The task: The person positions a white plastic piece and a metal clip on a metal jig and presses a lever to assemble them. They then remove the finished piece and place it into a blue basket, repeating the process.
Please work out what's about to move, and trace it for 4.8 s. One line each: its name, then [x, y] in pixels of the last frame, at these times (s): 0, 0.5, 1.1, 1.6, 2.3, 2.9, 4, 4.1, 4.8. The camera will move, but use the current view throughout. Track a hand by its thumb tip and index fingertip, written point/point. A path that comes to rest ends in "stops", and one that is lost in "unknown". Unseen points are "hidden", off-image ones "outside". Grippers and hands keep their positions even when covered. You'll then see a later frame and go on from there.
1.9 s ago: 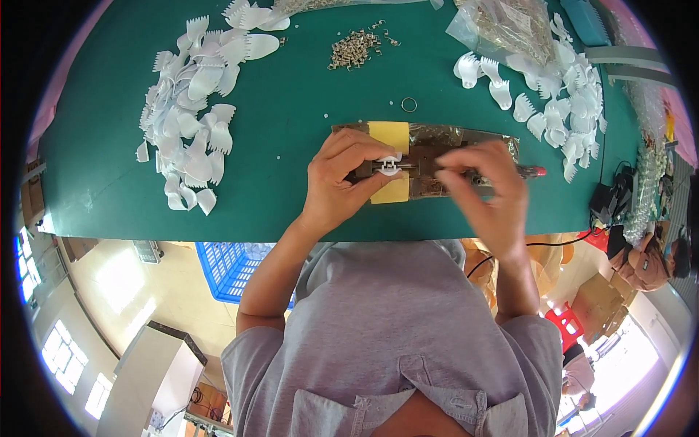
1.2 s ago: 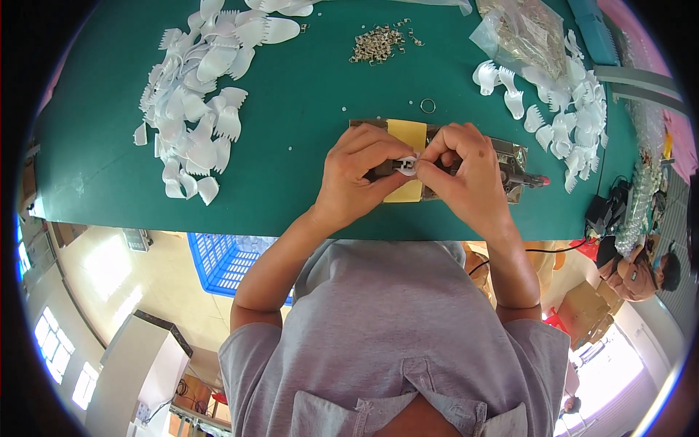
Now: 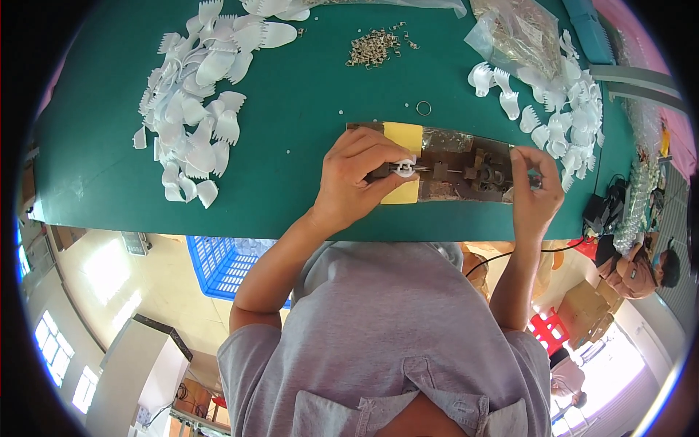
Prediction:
red-tipped jig lever: [535, 181] [540, 179] [574, 195] [571, 191] [553, 182] [539, 185] stops
white toothed clip half: hidden hidden hidden hidden [211, 183] [374, 200] [402, 172] stops
white toothed clip half: [482, 80] [482, 80] [482, 80] [482, 80] [482, 80] [487, 83] [398, 156] [397, 157] [404, 158]
left hand: [405, 175]/[406, 156] [405, 172]/[405, 158] [399, 170]/[402, 155] [401, 171]/[400, 156] [215, 195]/[213, 173] [378, 206]/[390, 195] [388, 174]/[388, 143] [389, 173]/[390, 139] [384, 178]/[394, 134]
right hand: [514, 156]/[516, 153] [556, 167]/[542, 167] [595, 166]/[582, 192] [593, 164]/[580, 191] [576, 161]/[573, 184] [490, 100]/[475, 84] [413, 146]/[414, 144] [410, 157]/[410, 152] [412, 174]/[416, 175]

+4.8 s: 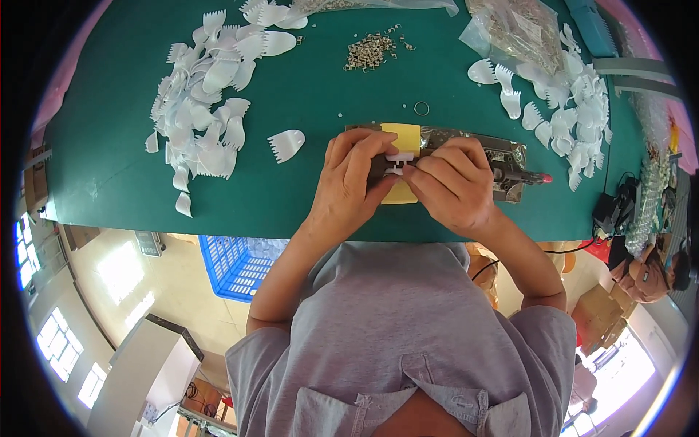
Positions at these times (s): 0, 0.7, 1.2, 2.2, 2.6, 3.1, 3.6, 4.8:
left hand: [385, 179]/[391, 134] [394, 174]/[394, 158] [398, 175]/[396, 158] stops
right hand: [411, 174]/[415, 175] [497, 107]/[497, 100] [419, 52]/[421, 47] [445, 68]/[441, 62] [449, 79]/[455, 76] [458, 78]/[465, 77] [458, 81]/[458, 73] [413, 161]/[415, 156]

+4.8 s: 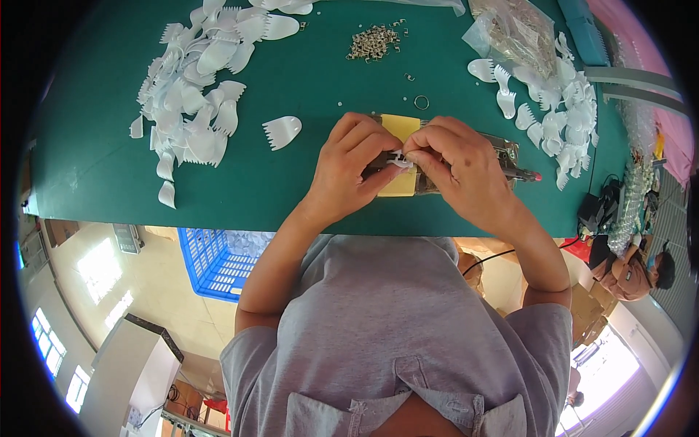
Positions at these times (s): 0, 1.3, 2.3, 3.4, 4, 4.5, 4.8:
right hand: [412, 153]/[415, 149] [407, 162]/[410, 154] [553, 153]/[552, 145] [453, 72]/[455, 66] [490, 44]/[487, 41] [482, 53]/[481, 56] [478, 64]/[478, 58]

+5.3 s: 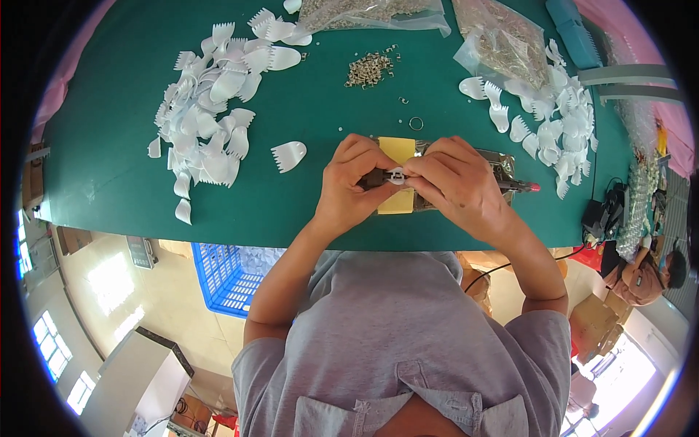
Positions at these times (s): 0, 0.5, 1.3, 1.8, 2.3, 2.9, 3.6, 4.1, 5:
white toothed clip half: [288, 155] [288, 155] [288, 155] [288, 155] [248, 189] [401, 191] [396, 182] stops
white toothed clip half: [473, 87] [473, 87] [473, 87] [473, 87] [455, 110] [428, 144] [395, 170] [397, 171] [400, 173]
left hand: [397, 185]/[389, 168] [398, 184]/[393, 170] [398, 192]/[392, 173] [288, 168]/[278, 145] [241, 196]/[240, 191] [378, 198]/[388, 186] [380, 184]/[386, 145] [386, 187]/[390, 169] [396, 189]/[395, 171]
right hand: [411, 186]/[410, 170] [542, 176]/[541, 176] [555, 164]/[541, 165] [529, 147]/[533, 142] [471, 89]/[460, 70] [416, 124]/[414, 118] [409, 173]/[405, 169] [443, 110]/[442, 107] [410, 164]/[411, 158]

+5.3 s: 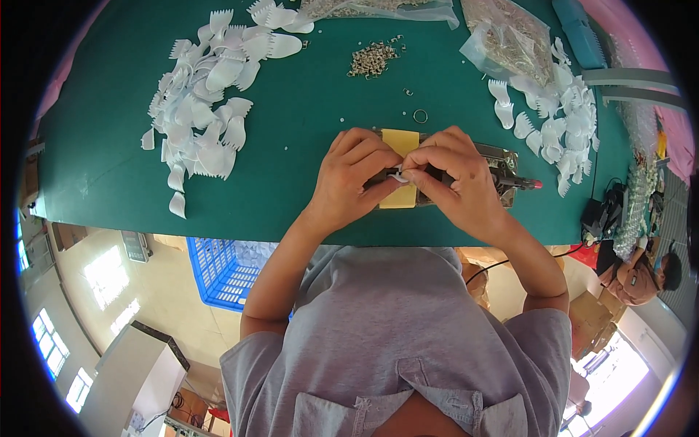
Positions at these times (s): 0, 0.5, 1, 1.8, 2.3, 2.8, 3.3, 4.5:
left hand: [396, 182]/[396, 164] [396, 183]/[394, 165] [401, 181]/[400, 166] [399, 181]/[394, 163] [398, 177]/[389, 133] [394, 177]/[384, 113] [395, 181]/[387, 125] [395, 178]/[395, 141]
right hand: [409, 175]/[409, 168] [407, 173]/[415, 168] [448, 146]/[446, 137] [417, 182]/[409, 175] [410, 163]/[410, 156] [412, 167]/[418, 161] [422, 148]/[426, 142] [426, 169]/[431, 158]

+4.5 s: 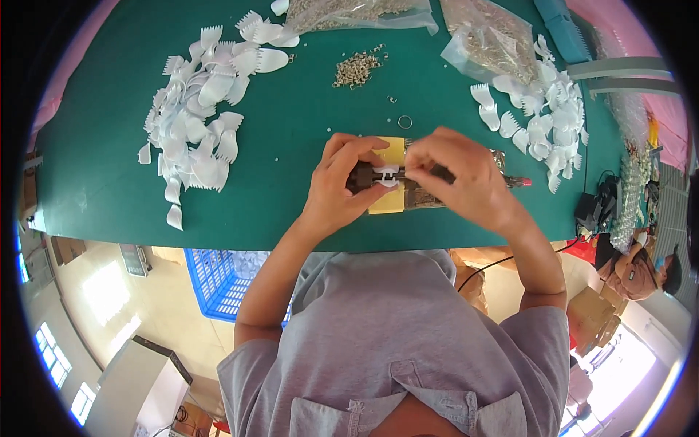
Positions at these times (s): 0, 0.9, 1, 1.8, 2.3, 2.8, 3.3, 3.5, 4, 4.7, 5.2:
thin metal ring: [405, 122] hidden hidden [404, 123] [403, 123] [372, 128] stops
left hand: [384, 184]/[382, 148] [389, 186]/[381, 170] [388, 185]/[380, 169] [386, 188]/[392, 170] [386, 188]/[392, 169] [384, 187]/[382, 169] [387, 189]/[381, 170] [385, 187]/[380, 170] [383, 188]/[380, 171] [386, 187]/[383, 169] [392, 189]/[388, 170]
right hand: [412, 173]/[416, 163] [385, 161]/[374, 158] [388, 163]/[378, 159] [409, 121]/[411, 113] [406, 114]/[405, 108] [404, 168]/[404, 162] [398, 177]/[401, 172] [397, 176]/[401, 171] [395, 178]/[400, 172] [396, 174]/[398, 167] [531, 169]/[529, 165]

